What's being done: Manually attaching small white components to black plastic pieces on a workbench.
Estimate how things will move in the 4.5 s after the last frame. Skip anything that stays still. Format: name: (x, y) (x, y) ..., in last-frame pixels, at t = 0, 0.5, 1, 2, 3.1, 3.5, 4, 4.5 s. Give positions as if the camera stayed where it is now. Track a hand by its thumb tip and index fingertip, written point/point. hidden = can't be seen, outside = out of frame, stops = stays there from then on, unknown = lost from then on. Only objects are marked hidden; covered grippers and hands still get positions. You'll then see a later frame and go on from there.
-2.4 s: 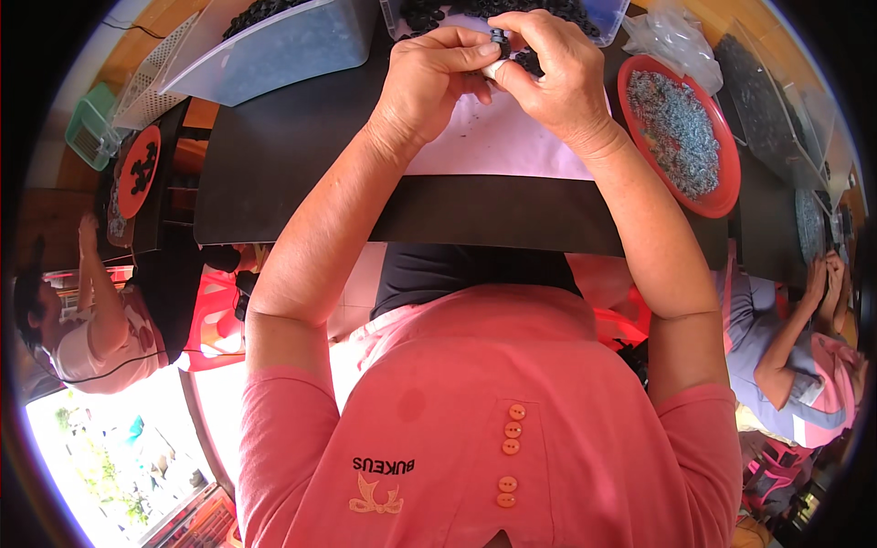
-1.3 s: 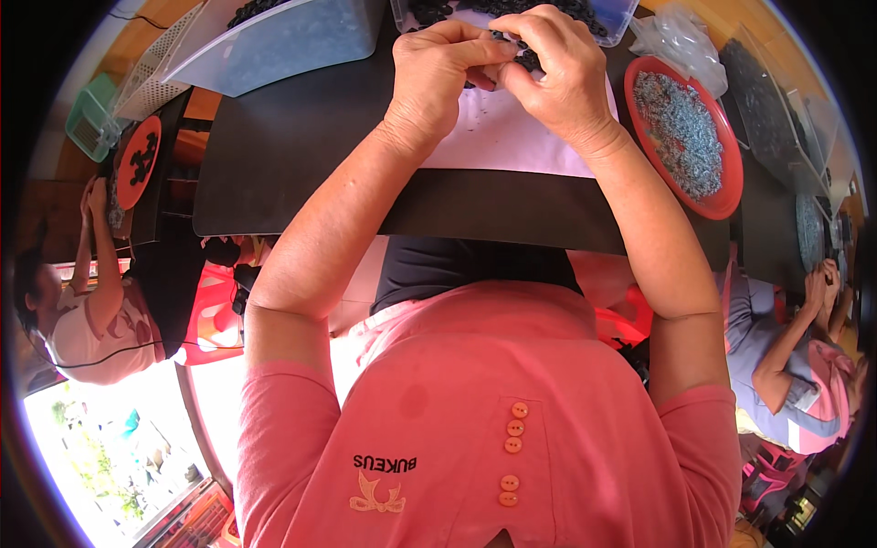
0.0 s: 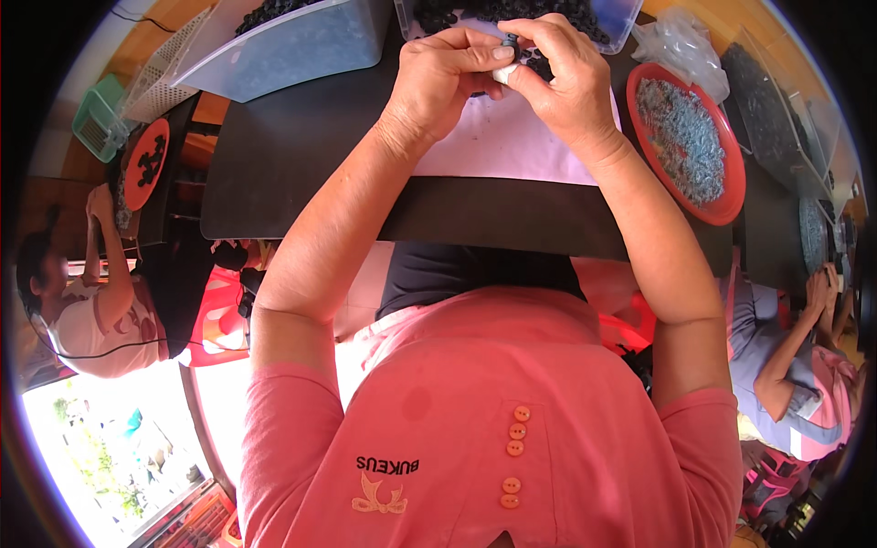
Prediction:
left hand: (501, 49)/(506, 50) outside (520, 92)/(517, 81) (543, 23)/(545, 39) (519, 69)/(532, 57) (552, 63)/(558, 61) (484, 33)/(485, 25) (466, 73)/(466, 59)
right hand: (507, 65)/(501, 30) (533, 45)/(545, 6) (598, 24)/(600, 15) (574, 35)/(567, 30) (604, 28)/(604, 26) (616, 29)/(616, 27) (613, 27)/(612, 25) (588, 41)/(589, 38)

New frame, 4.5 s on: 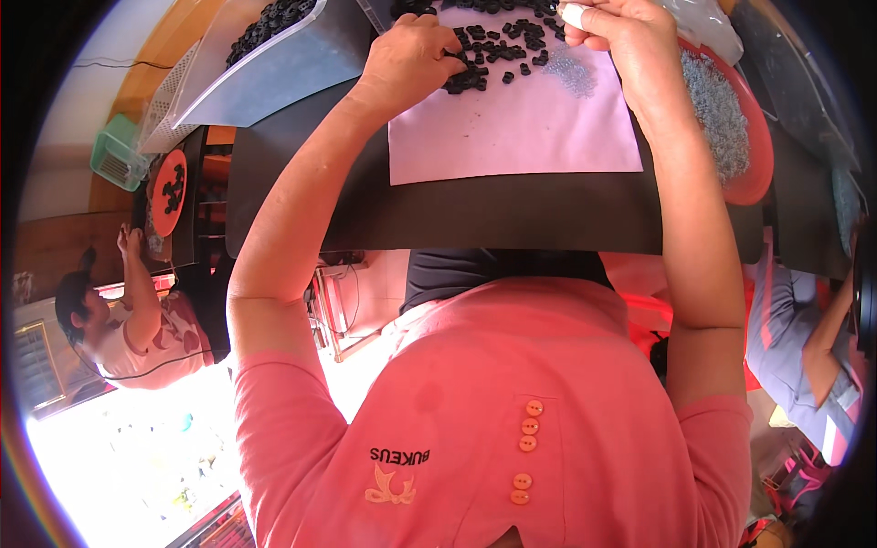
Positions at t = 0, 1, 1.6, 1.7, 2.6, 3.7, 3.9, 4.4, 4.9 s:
small black plastic piece: hidden hidden hidden (489, 52) (482, 42) (506, 56) (502, 57) (503, 55) (508, 53)
left hand: (455, 63)/(452, 49) (454, 66)/(463, 54) (467, 54)/(470, 44) (477, 53)/(481, 48) (471, 39)/(482, 46) (498, 56)/(504, 59) stops
right hand: (568, 9)/(568, 5) (537, 29)/(537, 27) (530, 38)/(532, 35) (527, 39)/(529, 34) (533, 47)/(518, 33) (516, 44)/(504, 43) (511, 46)/(499, 45) (521, 50)/(496, 36) (515, 45)/(494, 33)

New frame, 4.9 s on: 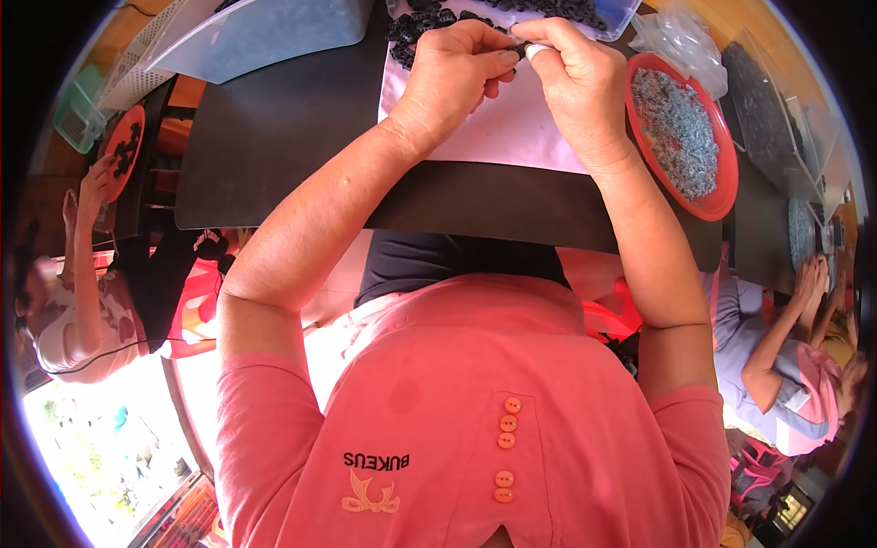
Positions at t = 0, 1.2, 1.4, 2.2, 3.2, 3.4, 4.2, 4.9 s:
left hand: (512, 54)/(513, 55) (515, 61)/(510, 61) (516, 64)/(512, 65) (502, 39)/(505, 44) outside outside (457, 17)/(457, 12) (483, 67)/(489, 54)
right hand: (532, 44)/(516, 29) (543, 54)/(527, 42) (536, 61)/(516, 42) (516, 52)/(530, 26) (599, 18)/(607, 3) (618, 9)/(620, 3) (570, 34)/(571, 31) (561, 67)/(549, 63)

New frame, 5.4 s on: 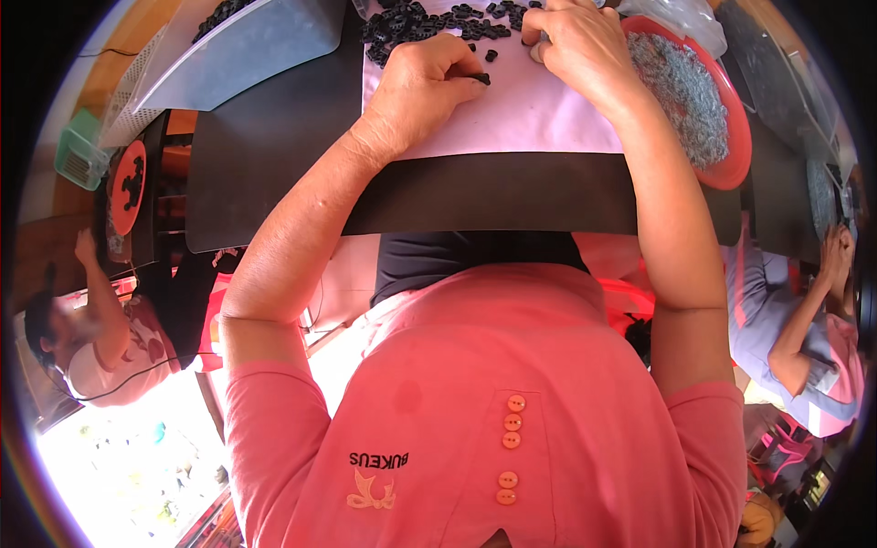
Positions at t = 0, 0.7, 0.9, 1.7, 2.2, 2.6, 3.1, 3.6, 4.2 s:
left hand: (476, 88)/(474, 72) (476, 73)/(478, 60) (477, 71)/(478, 58) (480, 78)/(473, 65) (513, 51)/(511, 38) (518, 51)/(512, 43) (514, 48)/(506, 41) (507, 38)/(501, 32) (457, 71)/(453, 55)
right hand: (541, 42)/(529, 40) (544, 49)/(538, 41) (536, 47)/(532, 41) (546, 43)/(540, 40) (555, 8)/(555, 6) outside (560, 5)/(560, 6) (529, 18)/(523, 19) (538, 3)/outside

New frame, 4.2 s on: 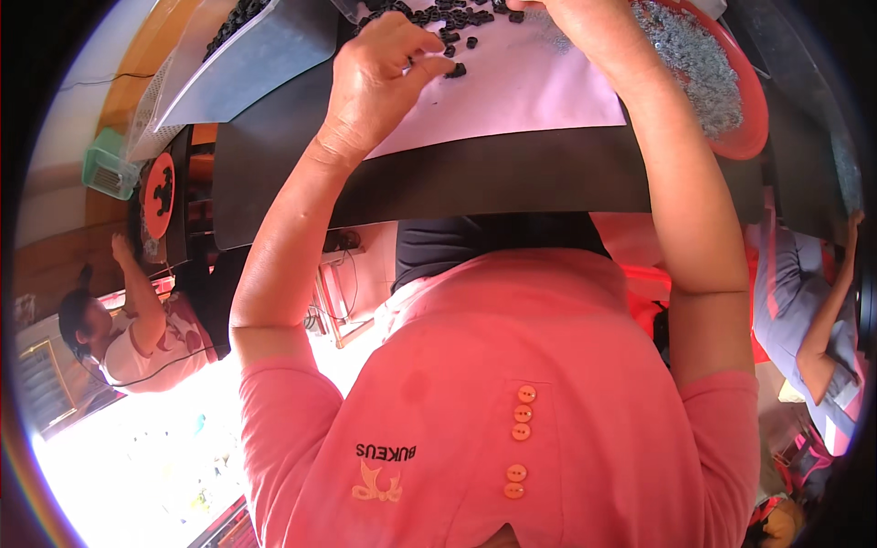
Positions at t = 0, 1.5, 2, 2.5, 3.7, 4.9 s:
small black plastic piece: (456, 70) (475, 9) (471, 11) outside (468, 16) (470, 11)
left hand: (445, 63)/(439, 48) (469, 13)/(471, 15) (463, 15)/(465, 19) (431, 2)/(431, 11) (464, 23)/(467, 25) (463, 16)/(462, 16)
right hand: outside outside (488, 6)/outside (486, 9)/(482, 3) (474, 3)/(468, 8) outside

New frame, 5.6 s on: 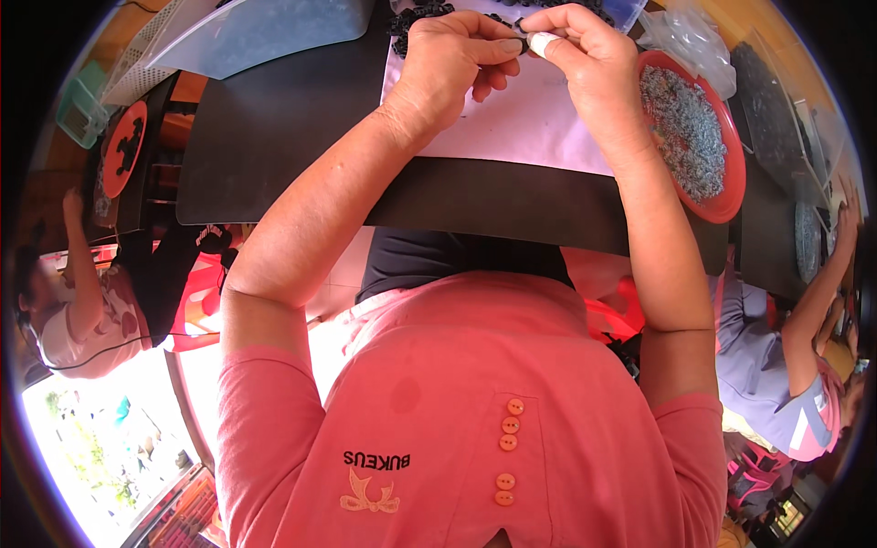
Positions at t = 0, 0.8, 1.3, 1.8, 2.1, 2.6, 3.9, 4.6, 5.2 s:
pile of black plastic pieces: (428, 21) (428, 21) (428, 21) (428, 21) (428, 21) (428, 21) (463, 36) (465, 38) (480, 49)
left hand: (514, 45)/(511, 46) (525, 53)/(522, 54) (524, 51)/(519, 50) (504, 33)/(504, 36) (516, 38)/(516, 46) outside (449, 51)/(426, 2) (448, 58)/(443, 9) (474, 29)/(477, 3)
right hand: (540, 38)/(535, 31) (550, 44)/(534, 22) (539, 44)/(524, 28) (532, 36)/(531, 7) (524, 51)/(532, 29) (539, 35)/(554, 4) (532, 36)/(522, 21) (522, 60)/(513, 43) (524, 58)/(513, 38)

